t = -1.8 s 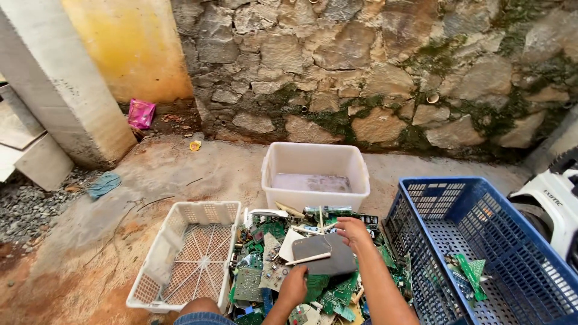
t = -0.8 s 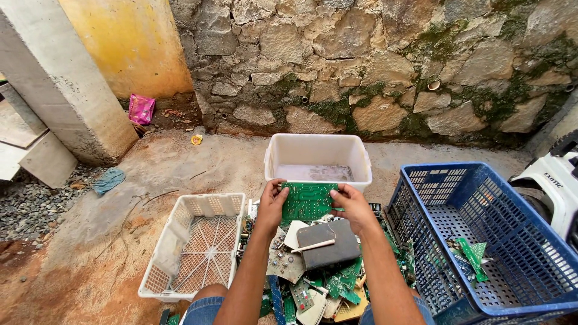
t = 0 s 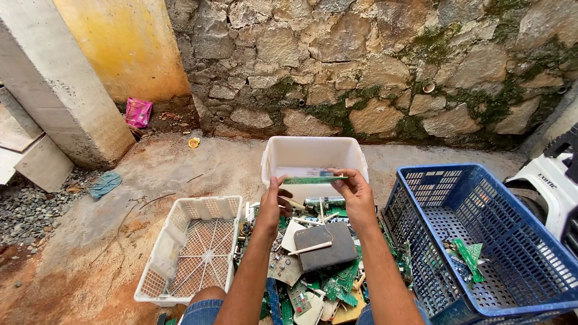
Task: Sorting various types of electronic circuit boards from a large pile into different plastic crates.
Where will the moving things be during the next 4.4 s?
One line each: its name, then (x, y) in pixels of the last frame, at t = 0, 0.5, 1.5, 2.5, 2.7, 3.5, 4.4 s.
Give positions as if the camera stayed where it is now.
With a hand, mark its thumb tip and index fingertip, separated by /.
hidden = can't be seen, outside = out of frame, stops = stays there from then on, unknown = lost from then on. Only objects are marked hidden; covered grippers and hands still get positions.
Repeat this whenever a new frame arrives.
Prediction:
green circuit board with blue connector: (312, 179) (310, 172) (318, 181) (415, 180) (458, 190) (500, 219) (463, 251)
left hand: (272, 177)/(287, 176) (289, 182)/(280, 157) (298, 181)/(299, 177) (389, 185)/(391, 180) (428, 192)/(430, 187) (391, 285)/(391, 277) outside/(365, 307)
right hand: (336, 178)/(335, 172) (334, 184)/(335, 183) (341, 181)/(359, 170) (443, 203)/(447, 193) (487, 219)/(492, 208) (519, 244)/(520, 241) (468, 263)/(483, 273)

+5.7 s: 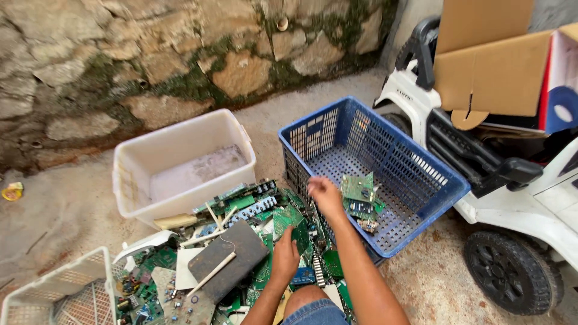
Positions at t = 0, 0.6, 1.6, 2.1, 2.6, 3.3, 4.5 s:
small square green circuit board: (299, 235) (266, 296) (146, 283) (135, 265) (137, 263) (108, 287) (88, 282)
left hand: (294, 240)/(293, 225) (256, 291)/(259, 275) (132, 301)/(118, 289) (113, 278)/(101, 266) (112, 277)/(101, 268) (86, 305)/(79, 311) (111, 296)/(95, 267)
right hand: (310, 188)/(308, 181) (266, 286)/(262, 276) (165, 271)/(169, 260) (159, 258)/(156, 252) (163, 255)/(162, 248) (136, 274)/(125, 248) outside/(89, 319)

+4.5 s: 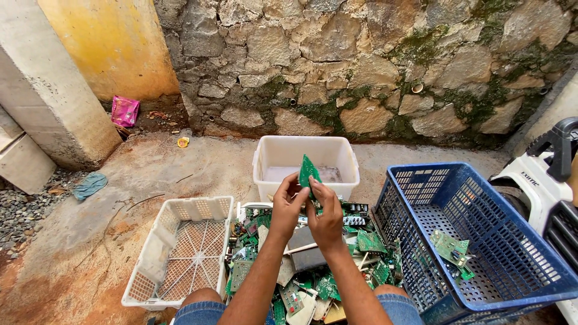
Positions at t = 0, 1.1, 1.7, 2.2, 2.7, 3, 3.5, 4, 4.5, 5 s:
small square green circuit board: (309, 173) (388, 183) (469, 203) (467, 236) (456, 254) (452, 250) (446, 255) stops
large green circuit board with capacitors: hidden hidden hidden hidden hidden hidden (394, 250) (397, 259) (402, 263) (398, 260)
left hand: (307, 189)/(303, 173) (327, 268)/(328, 269) unknown
right hand: (305, 196)/(313, 185) (411, 191)/(416, 184) (500, 214)/(508, 209) (485, 242)/(491, 243) (463, 257)/(470, 263) (456, 252)/(465, 249) (396, 266)/(396, 252) (397, 275)/(401, 270) stops

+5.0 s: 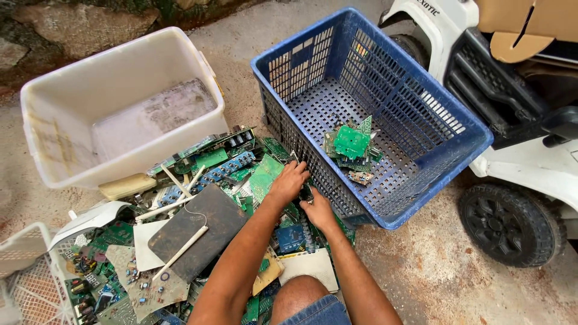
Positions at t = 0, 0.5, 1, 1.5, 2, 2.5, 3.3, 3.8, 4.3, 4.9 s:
large green circuit board with capacitors: (303, 181) (295, 178) (245, 184) (54, 240) outside outside outside outside (11, 282) outside
left hand: (304, 181)/(305, 181) (300, 180)/(295, 177) (237, 180)/(218, 149) (45, 291)/outside outside outside outside outside outside outside
right hand: (303, 202)/(307, 191) (298, 201)/(303, 180) (270, 201)/(267, 178) (143, 254)/(130, 232) (98, 293)/(83, 272) (92, 278)/(71, 259) outside outside outside (64, 324)/(42, 272)

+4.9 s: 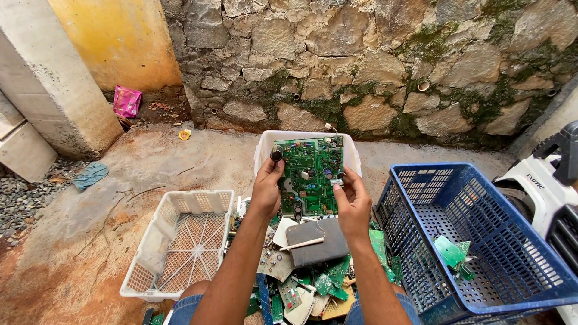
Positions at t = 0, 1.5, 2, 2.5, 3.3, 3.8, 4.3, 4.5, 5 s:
large green circuit board with capacitors: (309, 176) (475, 193) (482, 195) (457, 250) (437, 244) stops
right hand: (339, 188)/(345, 168) (502, 211)/(525, 200) (510, 212)/(531, 202) (473, 253)/(483, 256) (447, 240)/(452, 236) (374, 247)/(379, 243) (374, 265)/(382, 261) stops

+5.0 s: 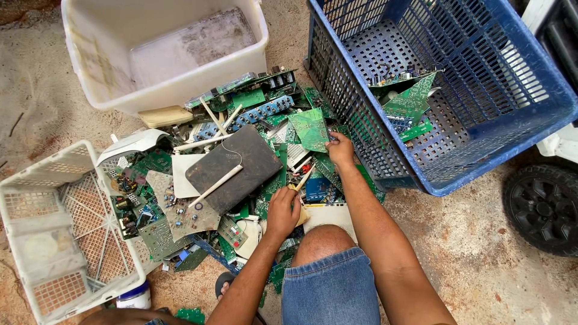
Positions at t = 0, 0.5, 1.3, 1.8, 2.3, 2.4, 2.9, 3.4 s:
green and beige circuit board: (310, 129) (309, 126) (236, 113) (167, 160) (53, 218) (41, 223) outside outside
left hand: (297, 198)/(297, 199) (296, 197)/(297, 197) (216, 150)/(214, 130) (164, 194)/(149, 174) (76, 245)/(52, 229) (65, 251)/(39, 235) outside outside
right hand: (326, 142)/(331, 132) (329, 139)/(332, 130) (283, 128)/(291, 99) (229, 162)/(236, 129) (143, 211)/(140, 173) (134, 214)/(131, 177) outside outside

